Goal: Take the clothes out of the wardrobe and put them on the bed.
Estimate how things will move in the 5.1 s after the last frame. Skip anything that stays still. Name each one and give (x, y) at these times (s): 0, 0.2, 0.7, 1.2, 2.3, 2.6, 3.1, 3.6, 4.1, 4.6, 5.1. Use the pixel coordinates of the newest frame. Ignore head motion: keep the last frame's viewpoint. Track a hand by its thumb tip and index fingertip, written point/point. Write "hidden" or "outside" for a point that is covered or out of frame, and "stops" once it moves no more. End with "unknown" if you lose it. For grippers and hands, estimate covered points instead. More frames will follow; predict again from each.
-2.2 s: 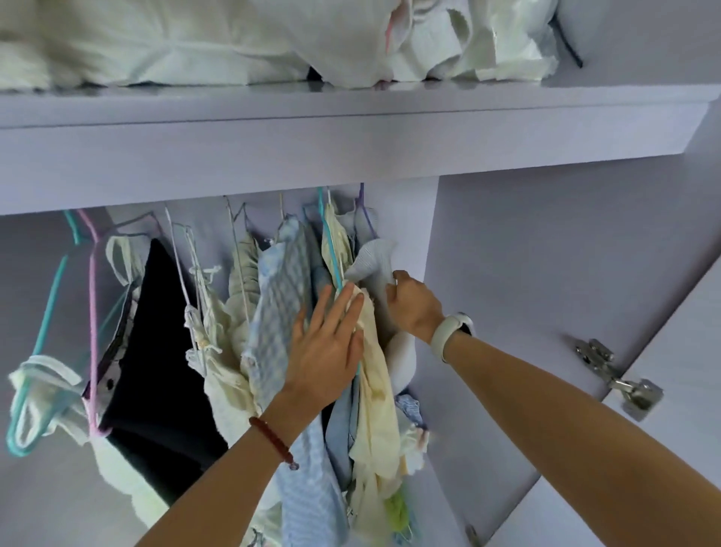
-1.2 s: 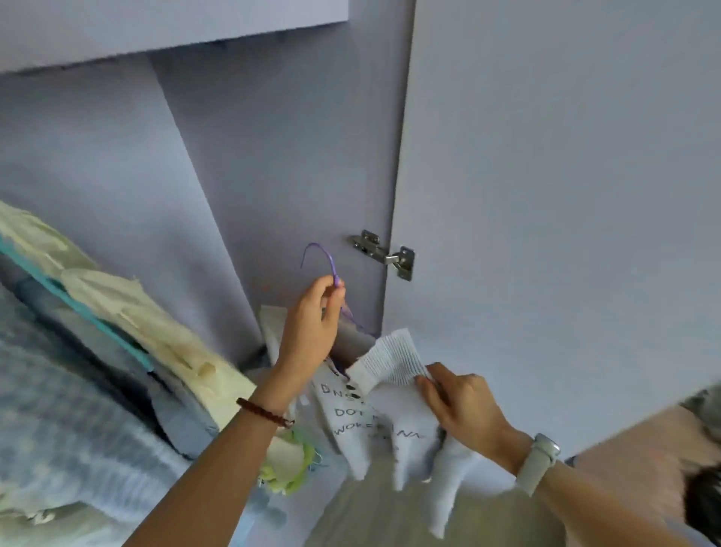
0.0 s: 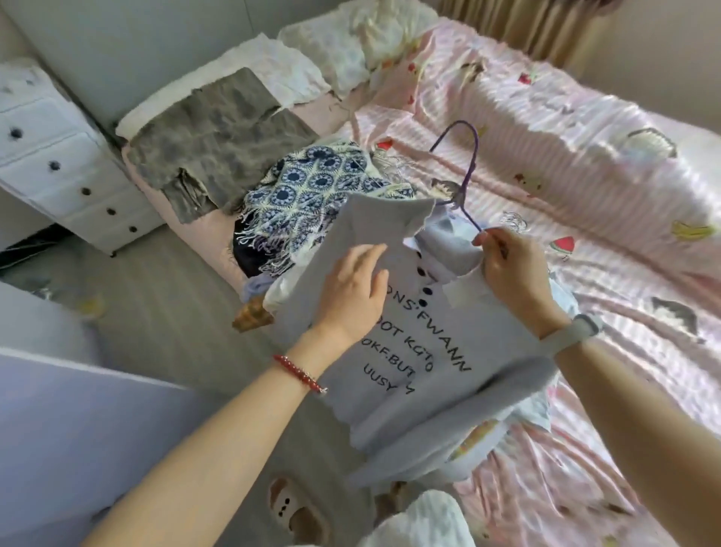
lavender sweater with black lettering on purple hanger: (411, 344) (425, 327) (434, 325) (423, 329) stops
cream dress with black bows on white hanger: outside outside outside outside outside outside hidden hidden outside (128, 393) (198, 241)
left hand: (383, 266)/(381, 240) (401, 282)/(400, 256) (424, 293)/(425, 271) (404, 265)/(405, 246) unknown
right hand: (487, 237)/(473, 243) (528, 215)/(520, 221) (529, 236)/(527, 237) (470, 243)/(473, 230) unknown

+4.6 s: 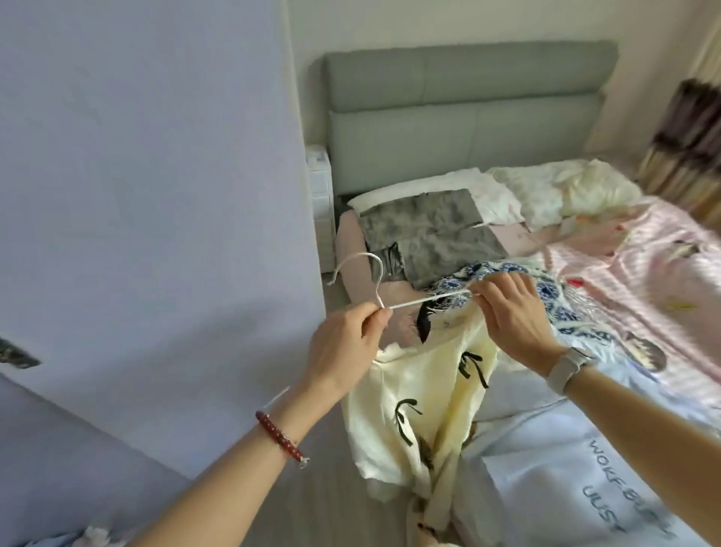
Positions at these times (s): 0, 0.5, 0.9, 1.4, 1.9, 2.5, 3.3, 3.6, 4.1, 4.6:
cream dress with black bows on white hanger: (417, 406) (460, 318) (434, 227) (406, 166) (402, 205) (403, 185) (416, 180) (411, 187) stops
left hand: (385, 308)/(380, 328) (466, 183)/(461, 193) (441, 115)/(435, 91) (423, 170)/(410, 149) (409, 222)/(402, 215) (423, 192)/(419, 170) (379, 182)/(379, 176) (389, 208)/(379, 200) (406, 225)/(396, 214) (415, 238)/(410, 230)
right hand: (476, 288)/(475, 287) (528, 214)/(528, 225) (481, 133)/(477, 143) (470, 128)/(463, 133) (465, 187)/(464, 190) (478, 160)/(477, 158) (444, 183)/(435, 179) (438, 198)/(433, 186) (419, 219)/(418, 208) (446, 242)/(444, 233)

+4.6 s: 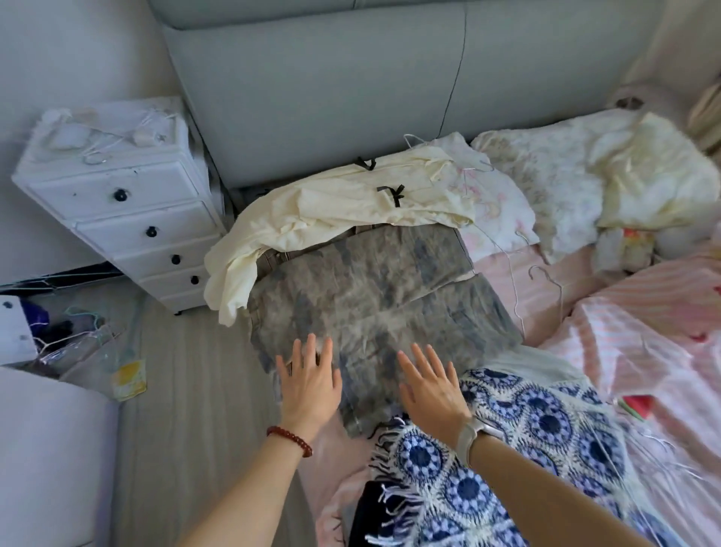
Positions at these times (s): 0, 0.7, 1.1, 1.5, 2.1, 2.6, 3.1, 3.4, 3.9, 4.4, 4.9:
left hand: (336, 365)/(327, 334) outside unknown
right hand: (401, 378)/(398, 345) outside unknown

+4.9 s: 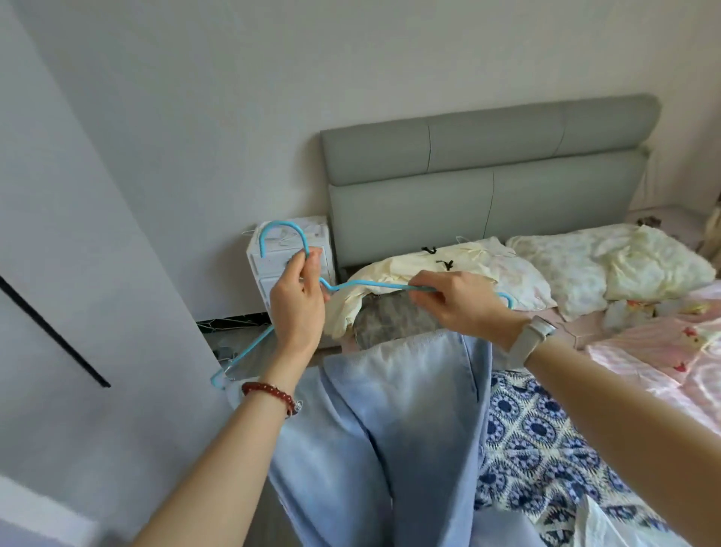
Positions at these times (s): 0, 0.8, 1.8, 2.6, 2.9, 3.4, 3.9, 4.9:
light blue jeans on teal hanger: (389, 440) (378, 282) (434, 330) (440, 323) stops
left hand: (309, 252)/(324, 252) (415, 203)/(406, 180) (468, 334)/(462, 313) (432, 340)/(428, 326) (409, 413)/(404, 392) outside unknown
right hand: (412, 288)/(411, 285) (456, 238)/(449, 243) (548, 330)/(550, 333) (486, 340)/(489, 330) (459, 404)/(455, 389) outside outside unknown

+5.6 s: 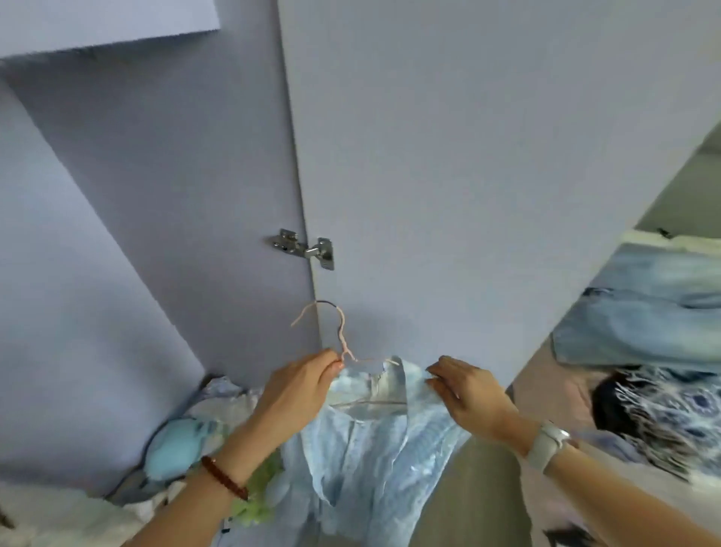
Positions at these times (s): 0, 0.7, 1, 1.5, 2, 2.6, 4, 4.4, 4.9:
blue gingham dress on pink hanger: (372, 474) (678, 457) (710, 415) (699, 226) (673, 181) (637, 250) (641, 241) stops
left hand: (335, 359)/(331, 373) outside outside outside outside (656, 262)/(655, 250) (553, 434)/(549, 417) (336, 436)/(333, 414) outside
right hand: (431, 375)/(429, 377) outside outside outside outside outside (600, 416)/(587, 410) (395, 408)/(378, 393) (42, 416)/(19, 417)

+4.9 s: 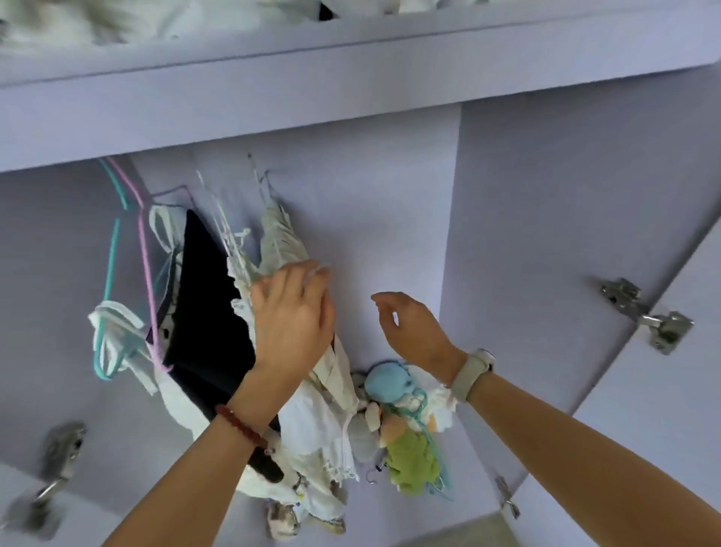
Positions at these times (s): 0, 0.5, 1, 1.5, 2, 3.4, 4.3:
beige trousers on white hanger: (310, 327) (313, 309) (354, 328) (499, 512) outside hidden hidden
left hand: (320, 291)/(325, 272) (241, 276)/(224, 245) (294, 266)/(283, 241) (495, 360)/(497, 382) outside unknown
right hand: (383, 306)/(372, 298) (291, 245)/(276, 249) (367, 261)/(354, 270) (586, 460)/(586, 496) unknown

